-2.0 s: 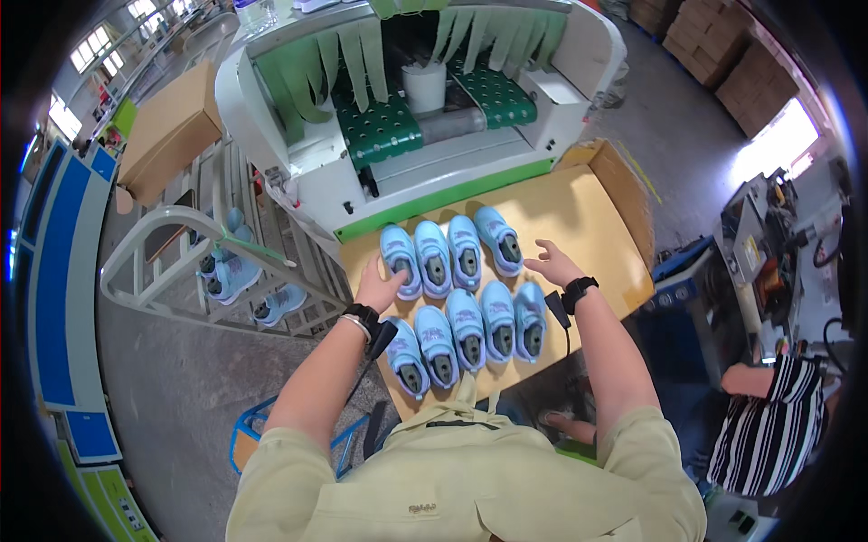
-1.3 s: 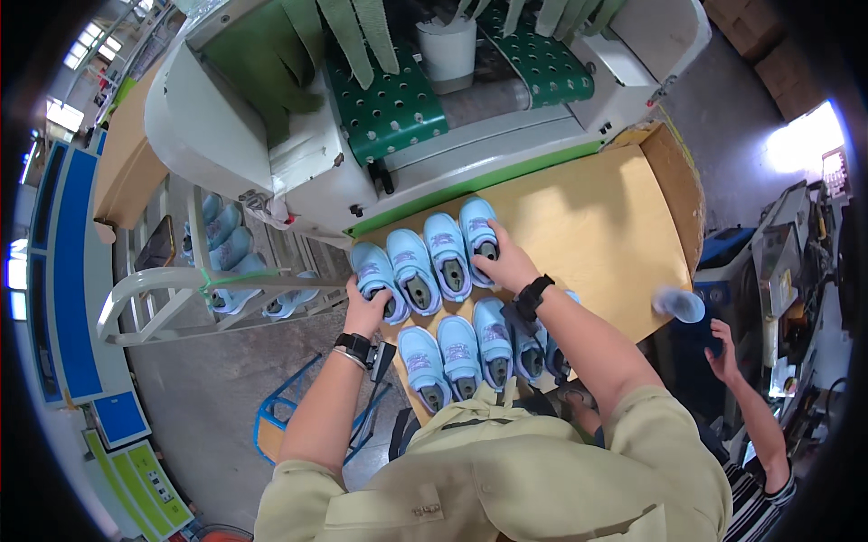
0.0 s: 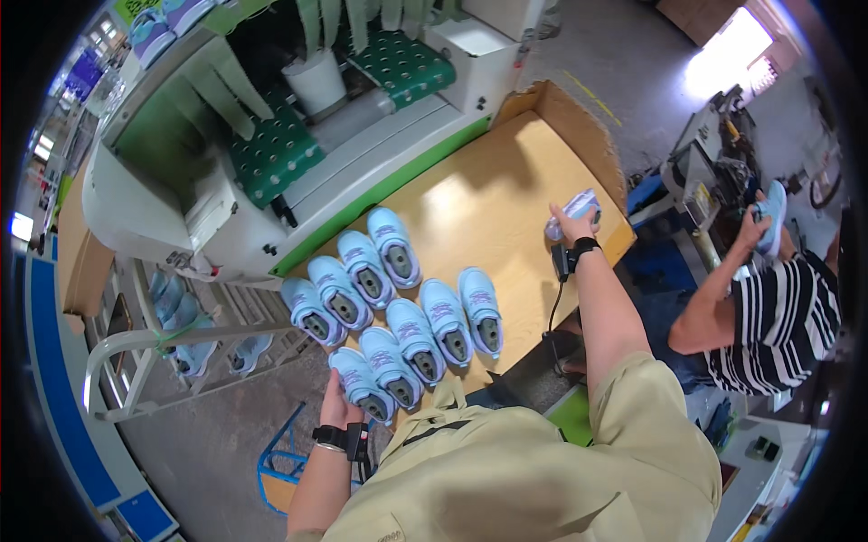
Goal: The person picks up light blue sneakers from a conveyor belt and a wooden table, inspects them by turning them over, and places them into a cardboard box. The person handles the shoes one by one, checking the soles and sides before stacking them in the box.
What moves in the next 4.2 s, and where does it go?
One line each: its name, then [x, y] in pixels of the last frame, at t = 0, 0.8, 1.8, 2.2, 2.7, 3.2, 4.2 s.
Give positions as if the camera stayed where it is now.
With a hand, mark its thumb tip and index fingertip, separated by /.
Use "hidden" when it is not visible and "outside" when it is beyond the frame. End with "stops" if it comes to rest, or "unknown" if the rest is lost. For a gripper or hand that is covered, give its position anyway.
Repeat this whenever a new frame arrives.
light blue sneaker: [446, 322] [446, 322] [446, 322] [446, 322] [446, 322] [440, 312] [355, 37]
light blue sneaker: [574, 214] [353, 243] [266, 108] stops
light blue sneaker: hidden hidden [481, 140] [481, 140] [431, 194] [291, 159] [224, 120]
left hand: [336, 367]/[354, 361] [387, 269]/[309, 212] [348, 298]/[316, 256] [376, 348]/[351, 301] [368, 305]/[335, 276] [272, 168]/[328, 161] [349, 267]/[345, 251]
right hand: [556, 210]/[596, 203] [493, 303]/[495, 270] [401, 130]/[417, 86] [479, 223]/[501, 211] [430, 209]/[454, 198] [447, 347]/[454, 304] [469, 306]/[466, 255]

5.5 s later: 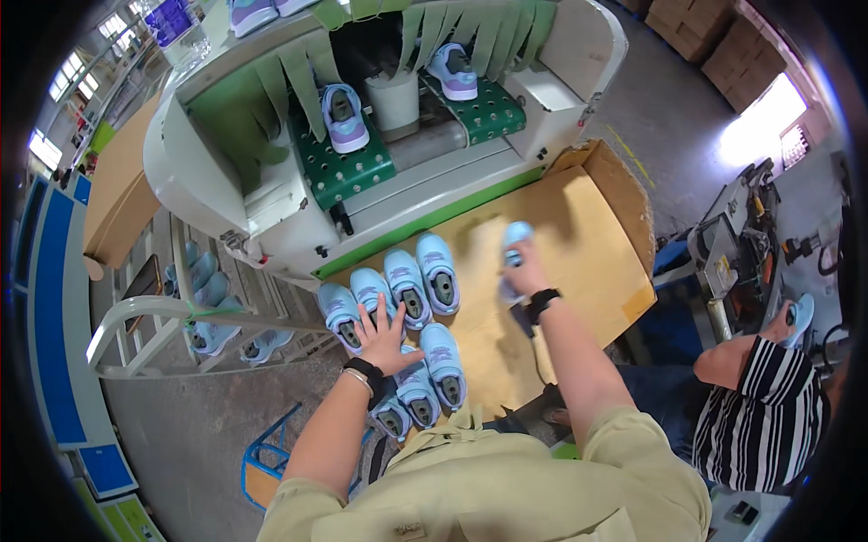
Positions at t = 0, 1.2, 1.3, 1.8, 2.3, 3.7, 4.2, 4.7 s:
light blue sneaker: [515, 255] [471, 269] stops
light blue sneaker: hidden hidden hidden [642, 241] [642, 241] [499, 157] [443, 74] [443, 74]
left hand: [423, 358]/[400, 306] [416, 342]/[395, 288] [415, 341]/[393, 288] unknown

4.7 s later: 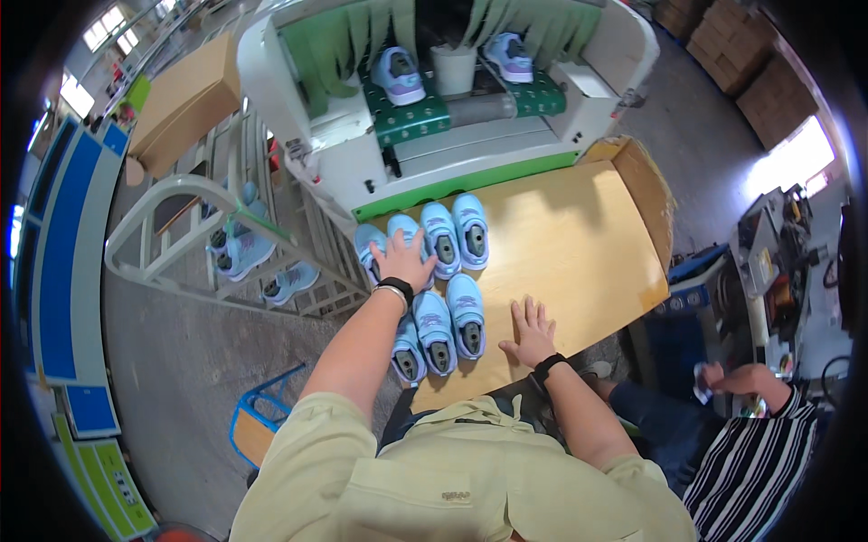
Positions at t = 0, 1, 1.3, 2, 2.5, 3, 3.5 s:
light blue sneaker: hidden [552, 198] [544, 288] [500, 308] [499, 298] [501, 312] [501, 312]
light blue sneaker: hidden hidden hidden hidden hidden [599, 197] [560, 195]
left hand: [432, 260]/[418, 232] [426, 273]/[415, 246] [427, 273]/[416, 245] [429, 273]/[413, 234] [430, 274]/[416, 237] [430, 279]/[416, 242] [429, 285]/[416, 249]
right hand: [500, 347]/[515, 303] [565, 227]/[581, 204] [575, 275]/[574, 247] [485, 318]/[503, 296] [487, 309]/[501, 288] [495, 272]/[500, 252] [564, 225]/[578, 202]

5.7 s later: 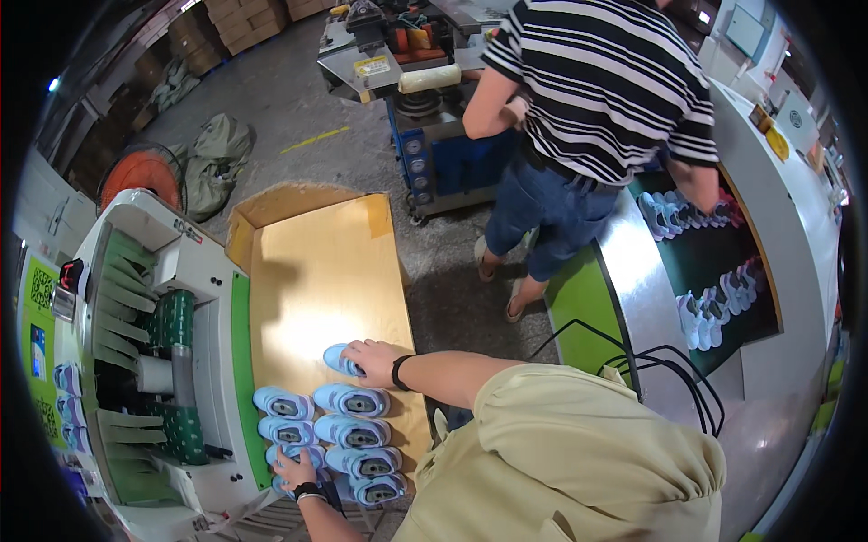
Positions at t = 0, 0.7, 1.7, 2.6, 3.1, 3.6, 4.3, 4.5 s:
light blue sneaker: [347, 359] [339, 367] [315, 427] stops
light blue sneaker: hidden [252, 308] [278, 363] [293, 396] [293, 402] [293, 408] [291, 414] [296, 416]
left hand: [304, 452]/[277, 448] [316, 450]/[288, 449] [305, 434]/[256, 433] [330, 441]/[339, 420] [337, 446]/[344, 428] [338, 442]/[346, 426] [344, 446]/[349, 432] [351, 446]/[357, 434]
right hand: [364, 375]/[347, 358] [364, 372]/[355, 352] [304, 348]/[301, 332] [308, 400]/[283, 342] [308, 407]/[281, 348] [310, 418]/[286, 349] [306, 423]/[284, 356] [310, 424]/[287, 359]

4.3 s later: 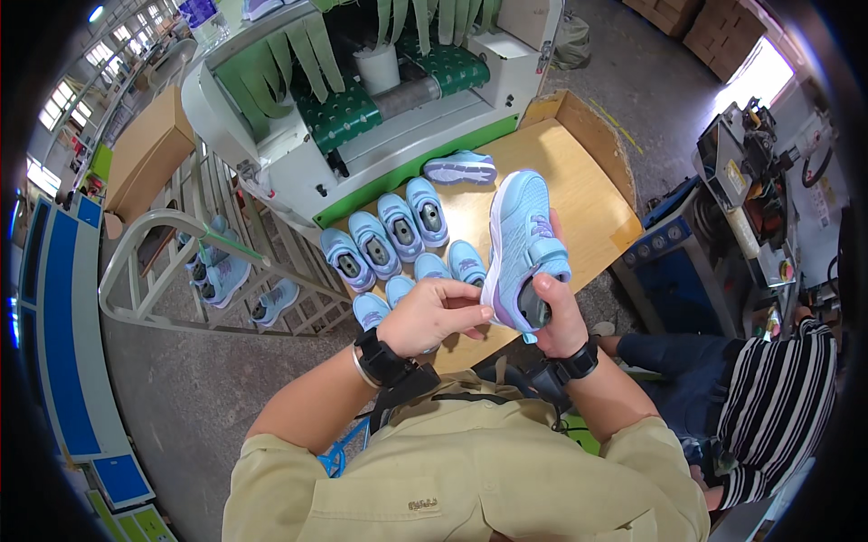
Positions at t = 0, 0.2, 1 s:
left hand: [491, 312]/[497, 307] [490, 318]/[495, 315] [490, 326]/[493, 327]

